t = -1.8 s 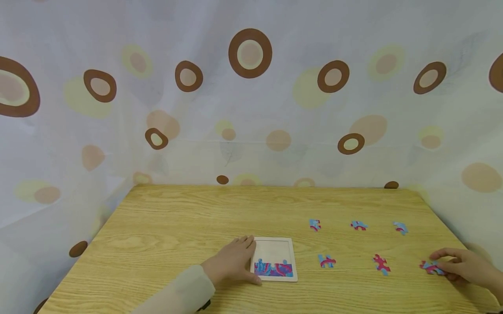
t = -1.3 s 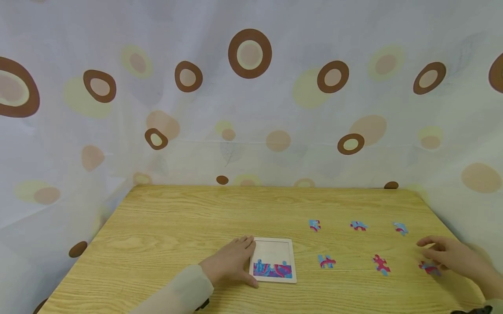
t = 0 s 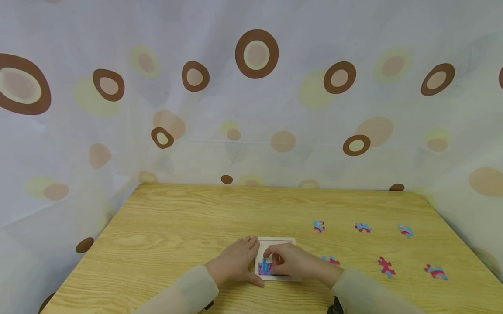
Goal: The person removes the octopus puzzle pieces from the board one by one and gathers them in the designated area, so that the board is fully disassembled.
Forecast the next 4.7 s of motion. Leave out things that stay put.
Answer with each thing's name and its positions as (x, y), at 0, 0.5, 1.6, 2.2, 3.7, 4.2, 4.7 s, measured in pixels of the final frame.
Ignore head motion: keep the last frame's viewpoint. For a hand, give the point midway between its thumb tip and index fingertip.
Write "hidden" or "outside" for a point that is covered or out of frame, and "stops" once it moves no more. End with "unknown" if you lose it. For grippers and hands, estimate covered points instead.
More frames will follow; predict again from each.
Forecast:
blue and purple corner puzzle piece: (265, 268) (265, 268) (268, 267) (292, 270) hidden hidden hidden
right hand: (271, 261) (273, 262) (275, 254) (300, 258) (346, 306) (311, 271) (284, 263)

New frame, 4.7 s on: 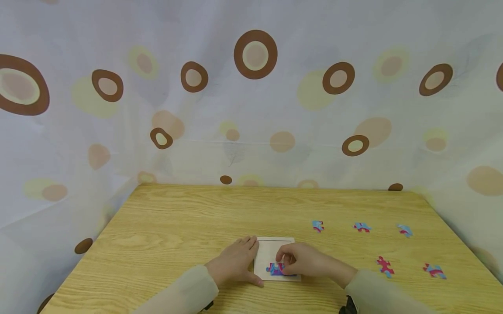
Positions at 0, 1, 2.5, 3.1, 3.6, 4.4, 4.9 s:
purple, pink and blue edge puzzle piece: (276, 270) (276, 269) (344, 271) (398, 312) hidden hidden hidden
right hand: (284, 263) (284, 262) (350, 262) (406, 301) outside (365, 273) (308, 258)

